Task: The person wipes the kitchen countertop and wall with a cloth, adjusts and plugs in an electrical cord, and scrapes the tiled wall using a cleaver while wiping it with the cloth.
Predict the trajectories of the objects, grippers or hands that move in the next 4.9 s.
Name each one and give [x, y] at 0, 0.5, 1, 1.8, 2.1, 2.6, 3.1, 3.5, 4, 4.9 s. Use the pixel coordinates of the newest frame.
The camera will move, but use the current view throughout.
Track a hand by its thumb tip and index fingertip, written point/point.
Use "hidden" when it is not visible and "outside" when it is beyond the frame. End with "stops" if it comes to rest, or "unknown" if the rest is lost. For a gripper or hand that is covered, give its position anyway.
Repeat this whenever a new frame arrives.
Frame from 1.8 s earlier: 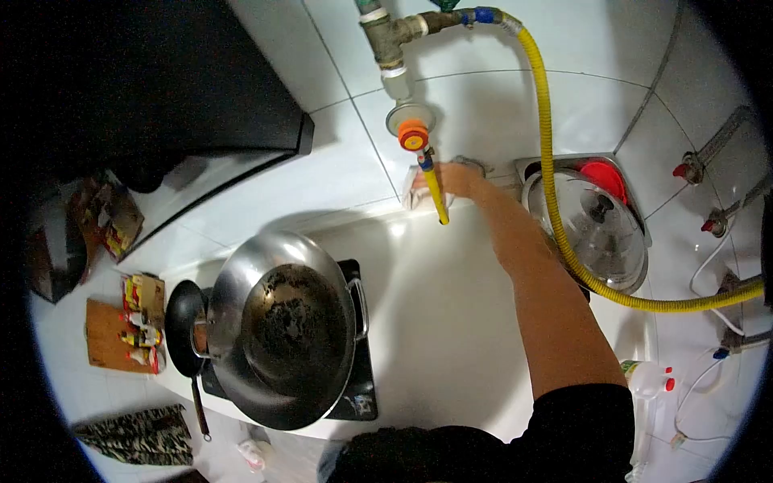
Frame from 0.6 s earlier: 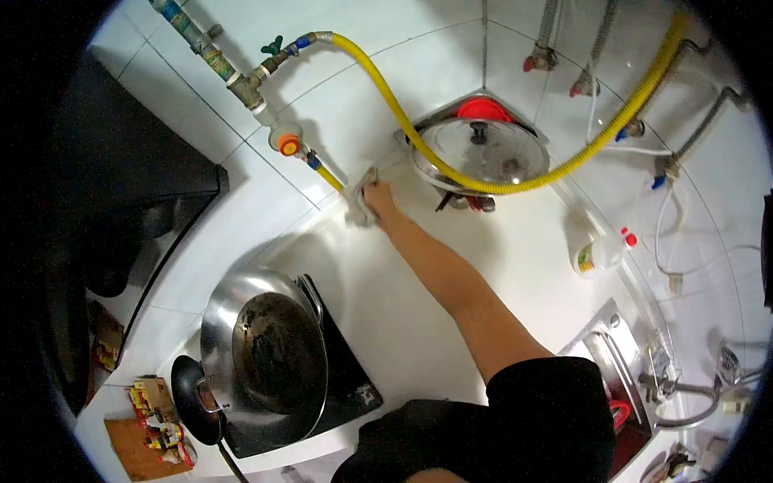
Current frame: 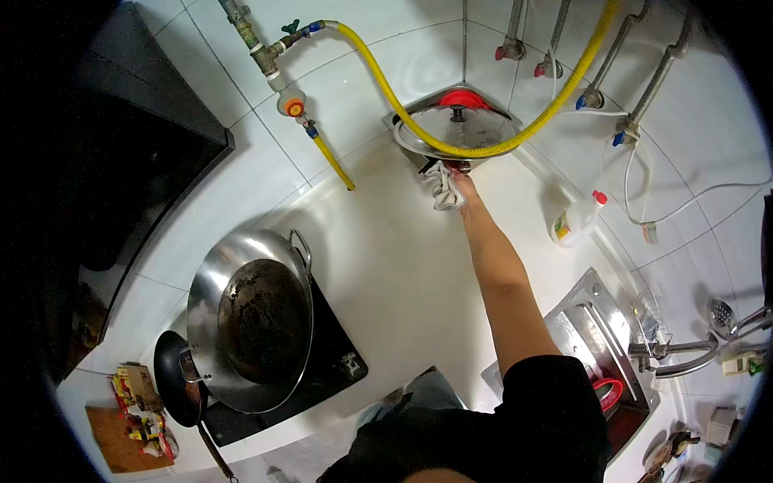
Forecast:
white cleaning cloth: [442, 188] [479, 294] [488, 365] [484, 432] outside outside outside outside outside [436, 332]
metal tray holding pans and a red bowl: [457, 130] [455, 210] [460, 284] [537, 396] outside outside outside outside outside hidden
large round steel lid: [458, 130] [477, 200] [468, 203] [571, 414] outside hidden outside outside outside hidden
right hand: [450, 166]/[439, 163] [478, 258]/[470, 251] [487, 341]/[484, 326] [506, 399]/[495, 388] outside outside outside outside outside [533, 409]/[517, 390]

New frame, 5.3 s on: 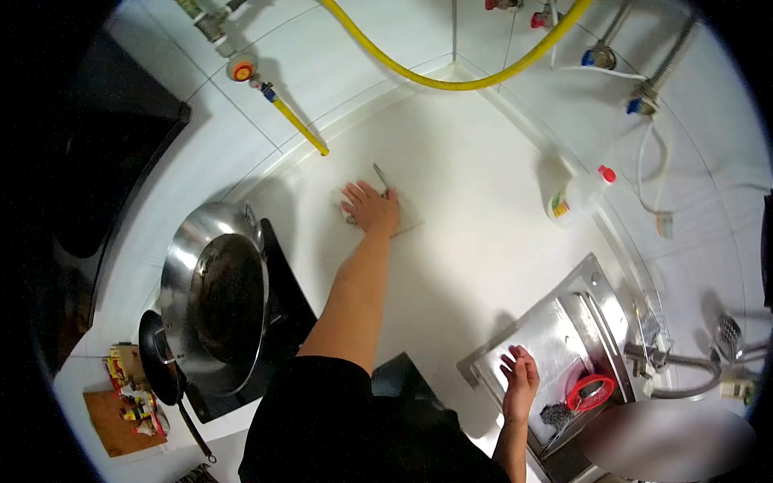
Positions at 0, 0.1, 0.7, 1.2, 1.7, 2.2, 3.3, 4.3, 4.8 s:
white cleaning cloth: [378, 208] [375, 182] [469, 203] [378, 136] [358, 139] [346, 129] [377, 110] [398, 28] [404, 16]
left hand: [390, 188]/[358, 181] [384, 164]/[353, 158] [475, 212]/[470, 180] [389, 124]/[364, 119] [356, 137]/[348, 132] [347, 127]/[342, 118] [379, 111]/[377, 99] [401, 38]/[415, 25] [405, 33]/[414, 15]
right hand: [522, 360]/[518, 348] [529, 343]/[534, 334] [503, 297]/[519, 286] [500, 302]/[522, 285] [505, 307]/[522, 286] [500, 305]/[520, 280] [494, 296]/[521, 278] [492, 299]/[518, 281] [497, 296]/[521, 275]

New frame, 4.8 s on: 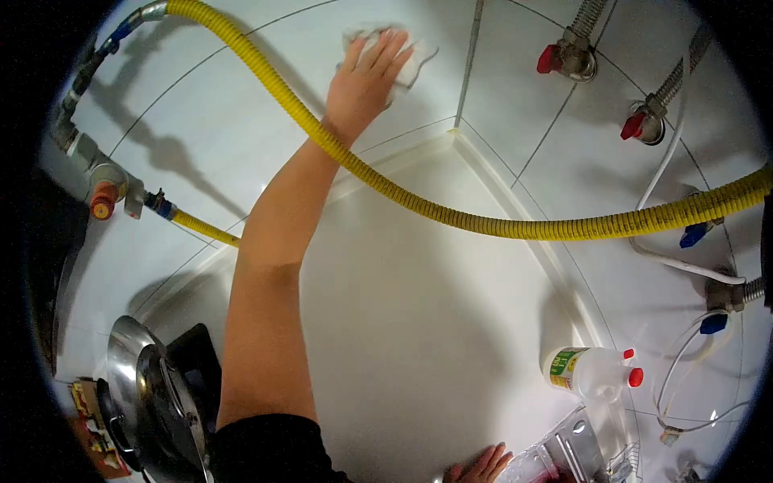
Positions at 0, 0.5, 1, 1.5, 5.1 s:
white cleaning cloth: [389, 58] [338, 155] [365, 143] [366, 144] hidden
left hand: [386, 86]/[405, 58] [344, 177]/[358, 155] [366, 167]/[380, 146] [367, 166]/[381, 144] unknown

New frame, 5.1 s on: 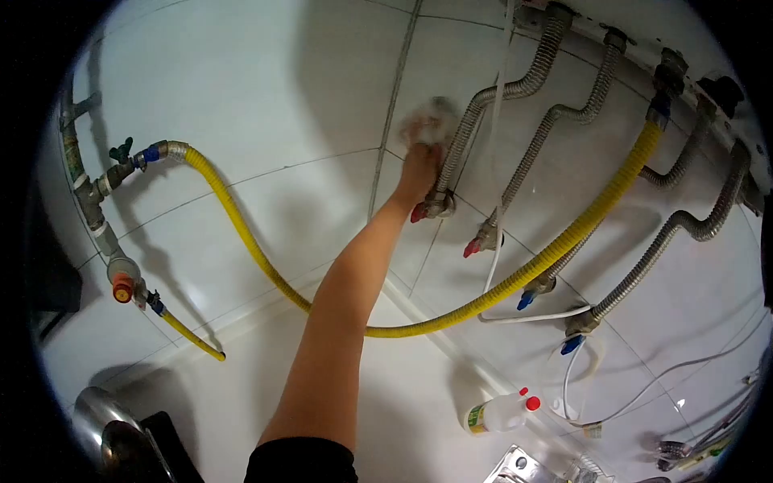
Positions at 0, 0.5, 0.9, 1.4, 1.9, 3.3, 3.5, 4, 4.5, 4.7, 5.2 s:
white cleaning cloth: hidden [460, 64] [441, 59] [402, 158] [362, 215] [360, 234] [357, 241] [347, 375] [357, 379] [353, 394] [298, 390]
long yellow corrugated gas hose: [417, 328] [417, 328] [417, 328] [417, 328] [417, 328] [405, 206] [402, 207] [366, 225] stops

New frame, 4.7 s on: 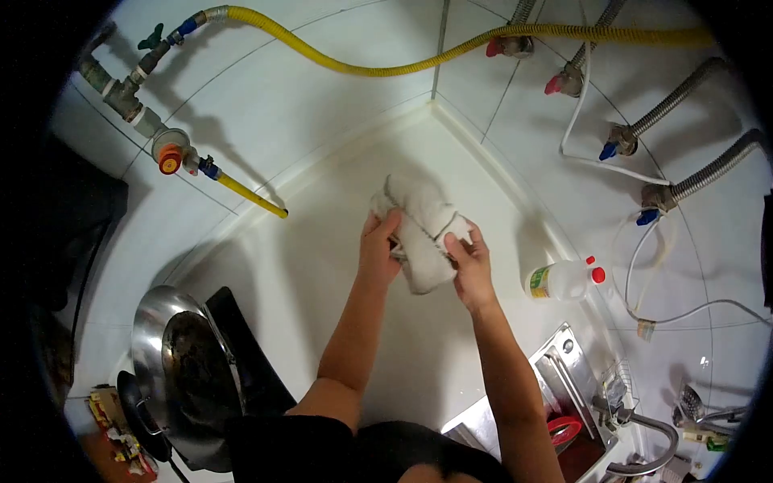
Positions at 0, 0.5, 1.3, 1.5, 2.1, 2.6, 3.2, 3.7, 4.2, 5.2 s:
white cleaning cloth: [422, 232] [362, 238] [387, 238] [336, 218] [423, 141] [432, 118] [479, 101] [480, 79] [553, 131] [477, 120]
left hand: [392, 205]/[393, 198] [379, 217]/[355, 201] [407, 244]/[397, 220] [357, 202]/[336, 189] [442, 135]/[430, 122] [433, 107]/[430, 109] [488, 82]/[465, 68] [499, 67]/[483, 44] [572, 145]/[552, 111] [477, 103]/[456, 101]
right hand: [448, 235]/[456, 212] [426, 286]/[427, 276] [432, 307]/[429, 299] [452, 307]/[449, 301] [440, 295]/[437, 289] [448, 293]/[444, 288] [445, 294]/[449, 281] stops

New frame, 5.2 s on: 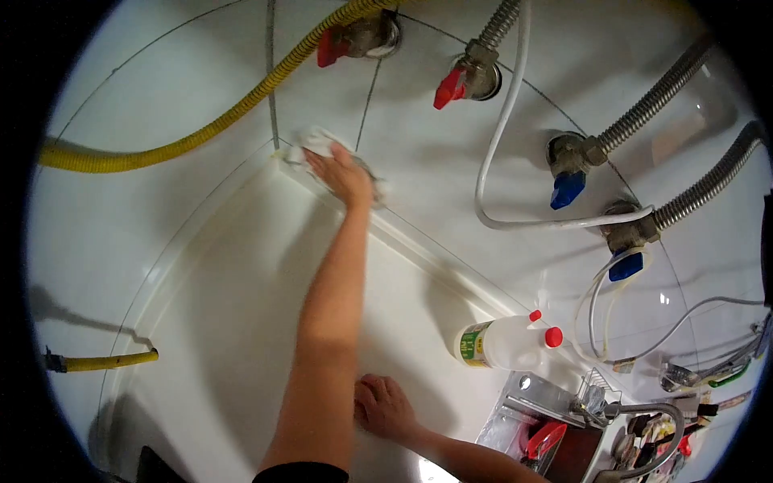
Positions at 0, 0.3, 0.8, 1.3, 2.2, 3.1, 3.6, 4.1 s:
white cleaning cloth: [335, 165] [306, 152] [404, 253] [279, 199] [350, 256] [362, 265] [411, 293] [344, 240]
clear plastic bottle with red cap: [505, 343] [505, 343] [505, 343] [505, 343] [505, 343] [571, 373] [576, 367] [576, 367]
left hand: [329, 143]/[303, 146] [294, 136]/[283, 147] [378, 234]/[381, 230] [299, 187]/[284, 177] [375, 258]/[369, 237] [385, 272]/[378, 248] [442, 309]/[434, 285] [353, 238]/[355, 215]
right hand: [357, 404]/[358, 387] [356, 403]/[358, 386] [354, 407]/[356, 385] [357, 398]/[357, 386] [368, 405]/[366, 391] [586, 383]/[579, 381] [535, 413]/[556, 399] [486, 433]/[491, 421]

